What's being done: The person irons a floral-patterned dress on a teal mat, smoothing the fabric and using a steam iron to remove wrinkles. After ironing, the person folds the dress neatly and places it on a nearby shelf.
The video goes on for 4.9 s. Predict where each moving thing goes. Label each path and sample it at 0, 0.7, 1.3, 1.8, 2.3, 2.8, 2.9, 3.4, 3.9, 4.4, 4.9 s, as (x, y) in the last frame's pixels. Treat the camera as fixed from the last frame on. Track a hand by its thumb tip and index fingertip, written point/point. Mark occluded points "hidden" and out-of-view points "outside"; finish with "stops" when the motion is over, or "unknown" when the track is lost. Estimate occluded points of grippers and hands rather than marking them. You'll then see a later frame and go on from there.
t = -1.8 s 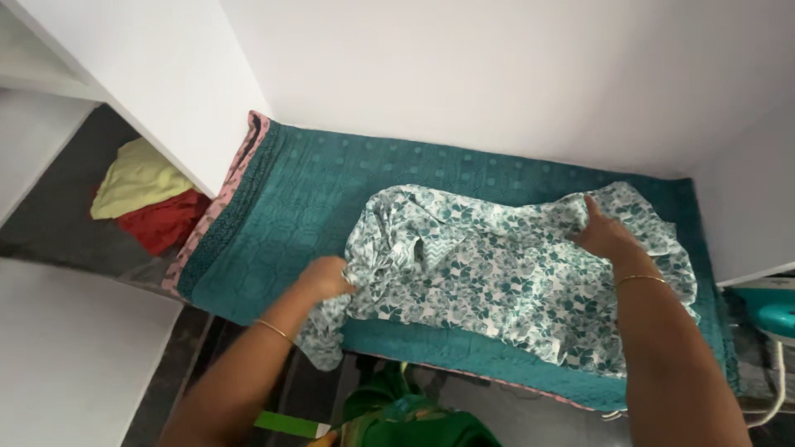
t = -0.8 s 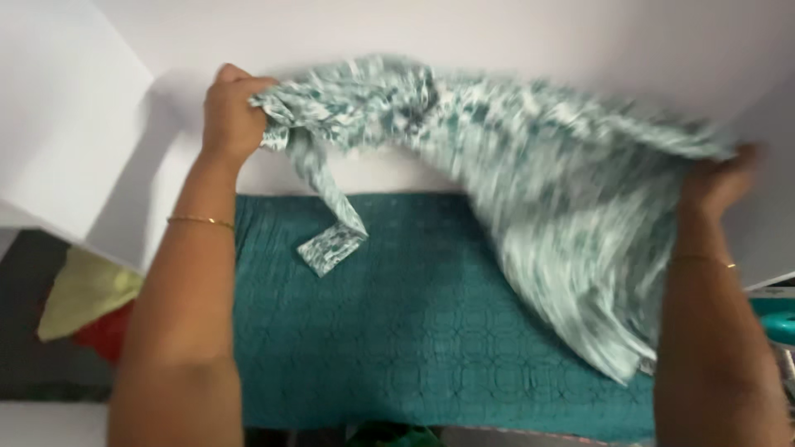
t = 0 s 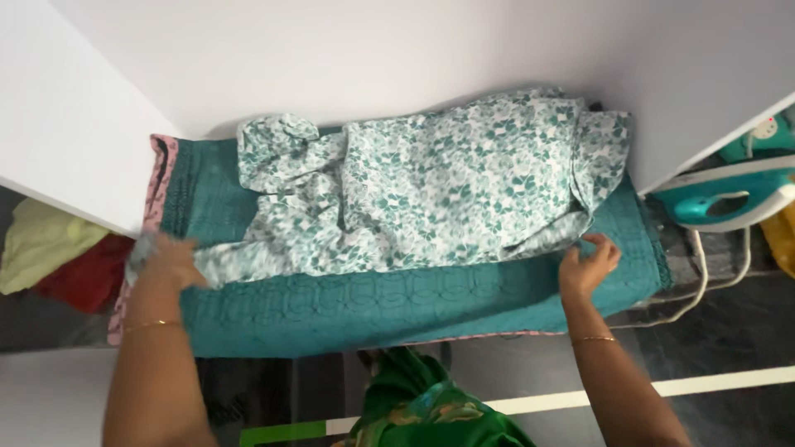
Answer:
green and white floral dress: (429, 192) (416, 179) (434, 203) (385, 10) (407, 159) (409, 220) (406, 227) (384, 199) (395, 206) (394, 210) (400, 239)
left hand: (202, 264)/(197, 232) (254, 240)/(263, 224) (303, 212)/(317, 204) (128, 52)/(145, 45) (275, 194)/(277, 194) (292, 294)/(273, 291) (286, 301)/(258, 302) (306, 239)/(288, 222) (421, 270)/(408, 235) (375, 277)/(407, 257) (384, 326)/(403, 301)
right hand: (577, 244)/(589, 235) (599, 204)/(606, 203) (713, 104)/(695, 111) (730, 6)/outside (647, 182)/(650, 189) (637, 286)/(639, 282) (650, 291)/(652, 287) (618, 222)/(615, 208) (438, 266)/(443, 238) (609, 235)/(635, 238) (620, 275)/(658, 263)

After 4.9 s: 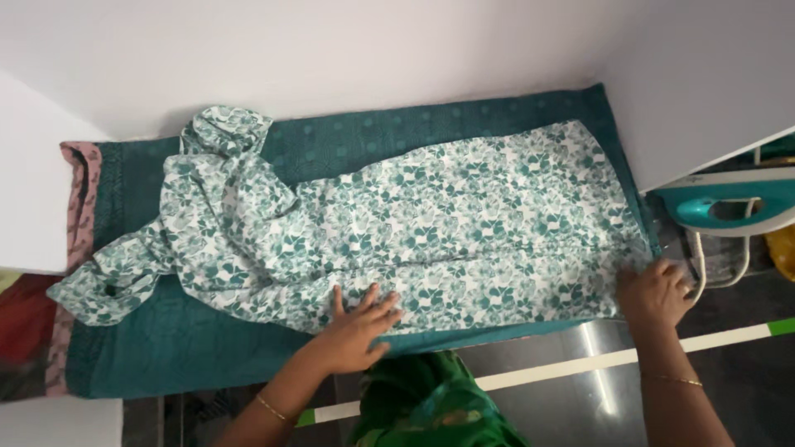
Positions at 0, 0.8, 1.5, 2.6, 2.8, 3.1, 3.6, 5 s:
green and white floral dress: (391, 236) (386, 245) (387, 270) (374, 268) (364, 267) (377, 262) (341, 273) (408, 247)
left hand: (380, 335)/(399, 305) (304, 196)/(296, 186) (288, 255)/(289, 251) (520, 280)/(504, 236) (538, 288)/(527, 245) (539, 260)/(519, 226) (409, 245)/(397, 233) (552, 266)/(542, 230)
right hand: (622, 265)/(661, 253) (612, 157)/(620, 148) (653, 238)/(671, 222) (615, 245)/(653, 251) (608, 247)/(643, 248) (606, 227)/(622, 215) (469, 244)/(477, 223) (628, 240)/(631, 222)

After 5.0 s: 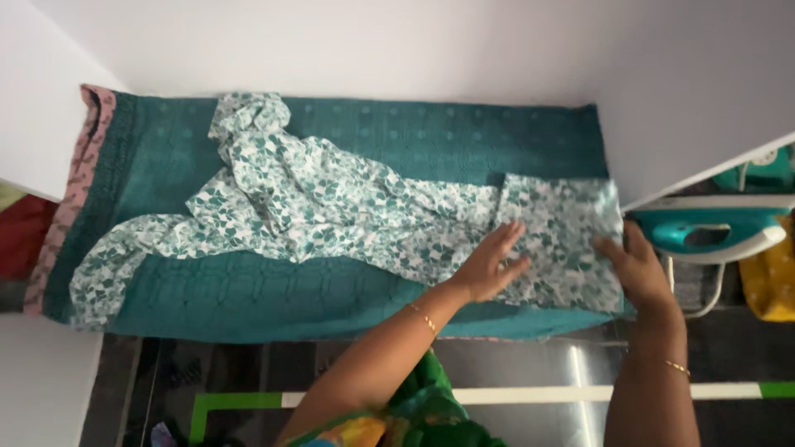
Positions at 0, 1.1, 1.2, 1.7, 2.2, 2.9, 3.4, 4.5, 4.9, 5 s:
green and white floral dress: (385, 221) (388, 204) (385, 201) (386, 191) (350, 212) (370, 218) (392, 214) (395, 215) (403, 225) (402, 227)
left hand: (517, 254)/(515, 221) (458, 227)/(444, 202) (449, 234)/(435, 209) (246, 253)/(237, 239) (181, 301)/(203, 265) (272, 240)/(270, 229) (280, 235)/(273, 235) (291, 272)/(281, 228) (279, 272)/(280, 231) (287, 261)/(278, 233)
right hand: (593, 240)/(601, 225) (531, 215)/(552, 220) (528, 217)/(553, 215) (395, 241)/(373, 227) (383, 211)/(377, 188) (419, 176)/(411, 165) (424, 222)/(424, 208) (528, 166)/(536, 159) (572, 216)/(601, 215) (543, 228)/(580, 225)

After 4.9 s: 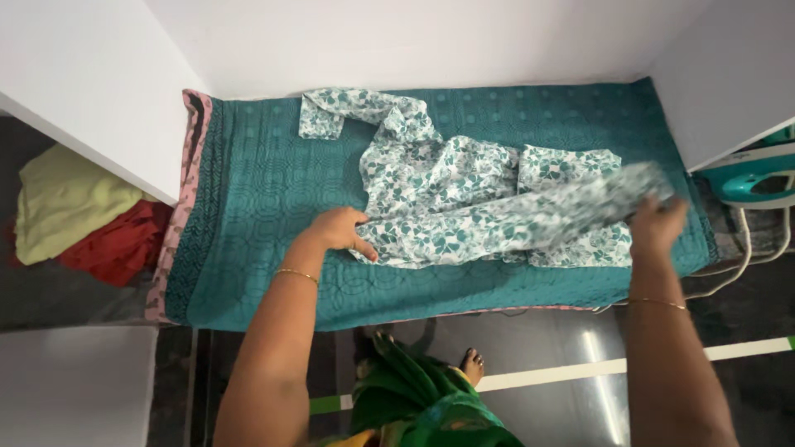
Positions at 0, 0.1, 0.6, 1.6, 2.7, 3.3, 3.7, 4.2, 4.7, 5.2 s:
left hand: (375, 260)/(364, 224) (384, 249)/(364, 226) (381, 215)/(368, 202) (370, 206)/(358, 218) (427, 254)/(441, 228) (441, 253)/(407, 224) (430, 259)/(408, 234) (385, 263)/(369, 246) (353, 244)/(347, 234) (371, 180)/(371, 175)
right hand: (641, 187)/(666, 184) (613, 201)/(648, 195) (471, 220)/(493, 193) (486, 186)/(500, 195) (583, 149)/(575, 142) (647, 213)/(620, 193) (638, 234)/(649, 217) (624, 231)/(636, 218) (497, 227)/(520, 198) (459, 137)/(470, 123)

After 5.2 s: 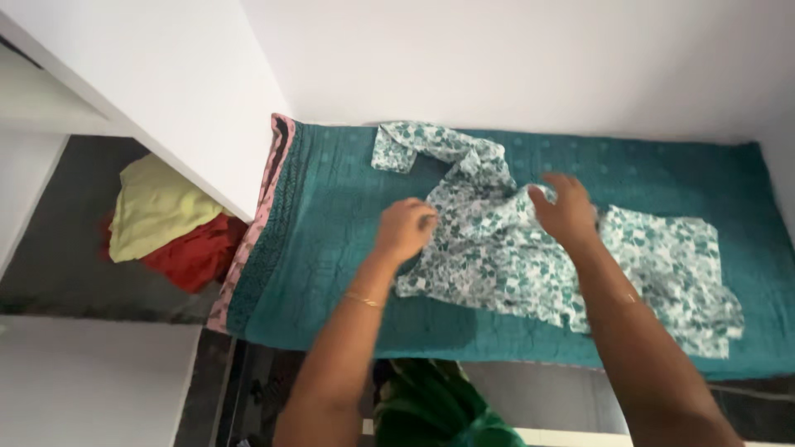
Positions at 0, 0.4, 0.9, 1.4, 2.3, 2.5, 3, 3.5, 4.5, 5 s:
green and white floral dress: (547, 258) (538, 216) (542, 240) (558, 260) (554, 268) (553, 265) (554, 277) (547, 271) (552, 260) (554, 262)
left hand: (432, 223)/(432, 217) (473, 215)/(467, 189) (451, 211)/(415, 177) (430, 212)/(434, 194) (448, 215)/(456, 199) (421, 204)/(438, 194) (426, 208)/(421, 191) (418, 209)/(421, 192) (449, 217)/(458, 216) (455, 199)/(455, 203)
right hand: (530, 189)/(542, 175) (400, 137)/(396, 106) (724, 157)/(711, 150) (709, 270)/(737, 262) (559, 234)/(565, 199) (565, 225)/(565, 211) (533, 243)/(533, 235) (547, 242)/(552, 227) (702, 276)/(697, 259) (727, 240)/(727, 251)

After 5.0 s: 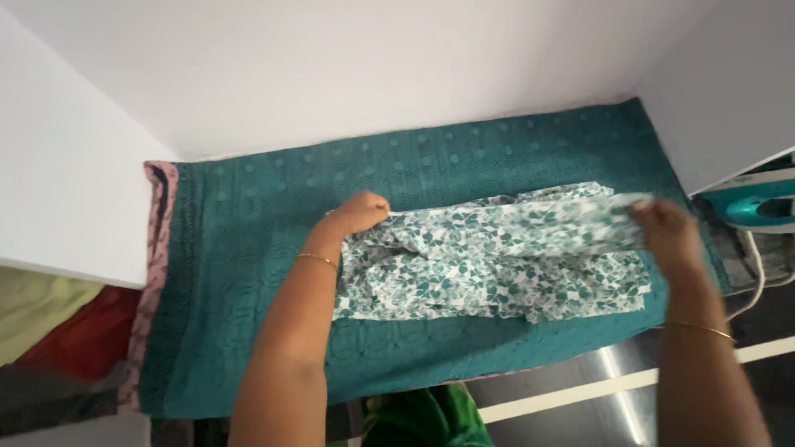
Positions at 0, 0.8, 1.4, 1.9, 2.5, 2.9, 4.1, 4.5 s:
green and white floral dress: (491, 258) (484, 264) (483, 261) (500, 261) (472, 264) (465, 256) (415, 263) (431, 248)
left hand: (383, 215)/(385, 218) (455, 259)/(430, 221) (446, 266)/(429, 228) (437, 277)/(429, 239) (578, 269)/(546, 232) (493, 226)/(498, 208) (371, 256)/(342, 236) (425, 252)/(395, 220)
right hand: (637, 207)/(640, 215) (578, 217)/(598, 195) (510, 244)/(535, 218) (418, 267)/(432, 234) (586, 257)/(608, 253) (559, 220)/(544, 195) (438, 256)/(457, 225) (454, 239)/(470, 225)

